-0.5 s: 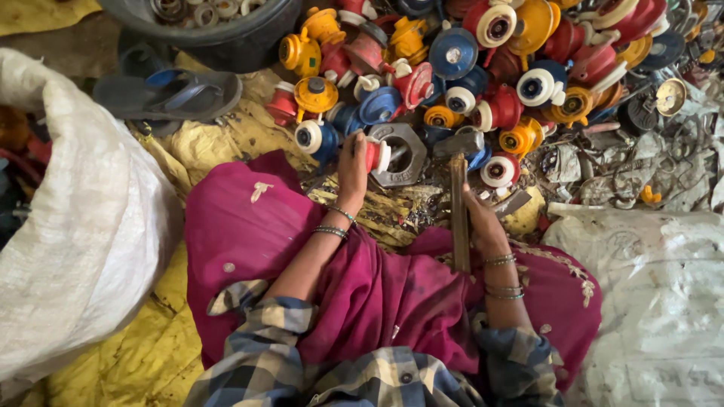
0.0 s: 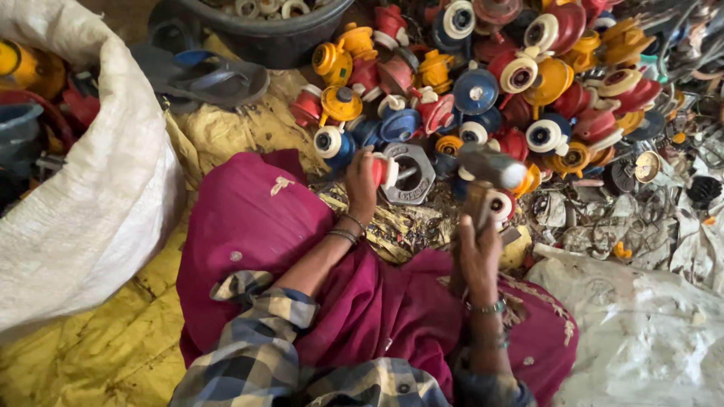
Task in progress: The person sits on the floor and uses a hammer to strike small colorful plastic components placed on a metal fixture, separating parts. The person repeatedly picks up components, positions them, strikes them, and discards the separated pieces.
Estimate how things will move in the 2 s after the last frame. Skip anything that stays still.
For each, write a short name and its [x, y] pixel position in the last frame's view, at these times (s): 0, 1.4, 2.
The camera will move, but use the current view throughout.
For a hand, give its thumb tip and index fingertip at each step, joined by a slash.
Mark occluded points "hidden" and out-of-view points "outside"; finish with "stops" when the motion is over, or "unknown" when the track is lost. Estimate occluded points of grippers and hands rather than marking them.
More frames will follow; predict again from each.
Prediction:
hammer with wooden handle: [482, 194] [496, 175] [464, 175]
right hand: [464, 218]/[473, 207] [448, 210]/[459, 201] [440, 211]/[451, 201]

